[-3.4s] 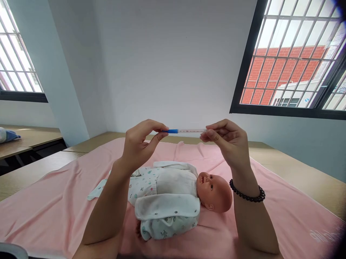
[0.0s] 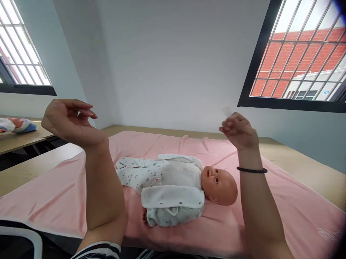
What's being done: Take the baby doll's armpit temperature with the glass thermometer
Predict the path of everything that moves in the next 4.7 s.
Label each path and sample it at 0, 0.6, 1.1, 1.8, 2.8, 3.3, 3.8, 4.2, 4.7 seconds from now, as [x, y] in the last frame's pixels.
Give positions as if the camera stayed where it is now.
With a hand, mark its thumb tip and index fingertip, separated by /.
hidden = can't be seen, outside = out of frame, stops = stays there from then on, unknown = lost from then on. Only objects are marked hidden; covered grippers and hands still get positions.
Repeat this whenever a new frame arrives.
glass thermometer with blue end: [228, 117] [224, 135] [219, 130] [215, 136] [210, 138] [305, 109] [215, 130] [217, 128] [214, 120]
left hand: [59, 112]/[87, 111] [65, 108]/[90, 116] [66, 109]/[92, 114] [70, 109]/[97, 113] [71, 108]/[96, 114] [78, 109]/[100, 113] unknown
right hand: [231, 120]/[225, 124] [255, 126]/[240, 124] [222, 130]/[222, 128] [229, 136]/[229, 132] [226, 133]/[221, 133] [256, 114]/[240, 118] [238, 123]/[226, 124] [231, 123]/[226, 124] [216, 119]/[218, 120]

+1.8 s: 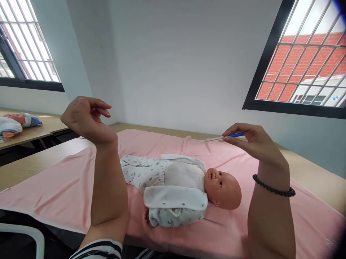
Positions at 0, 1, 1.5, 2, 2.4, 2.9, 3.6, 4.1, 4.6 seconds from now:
glass thermometer with blue end: [222, 137] [217, 139] [323, 114] [223, 132] [224, 129] [221, 121] [202, 125] [200, 126] [209, 145]
left hand: [80, 105]/[105, 110] [80, 104]/[104, 111] [87, 105]/[108, 110] unknown
right hand: [237, 139]/[236, 134] [234, 136]/[228, 136] [267, 117]/[250, 121] [248, 126]/[233, 127] [239, 125]/[233, 127] [223, 120]/[225, 122] [220, 127]/[223, 126] [220, 126]/[221, 128] [214, 145]/[220, 146]

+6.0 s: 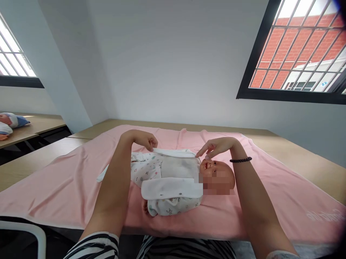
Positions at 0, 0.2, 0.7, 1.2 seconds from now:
white printed baby onesie: [163, 179] [163, 179] [168, 177] [172, 176]

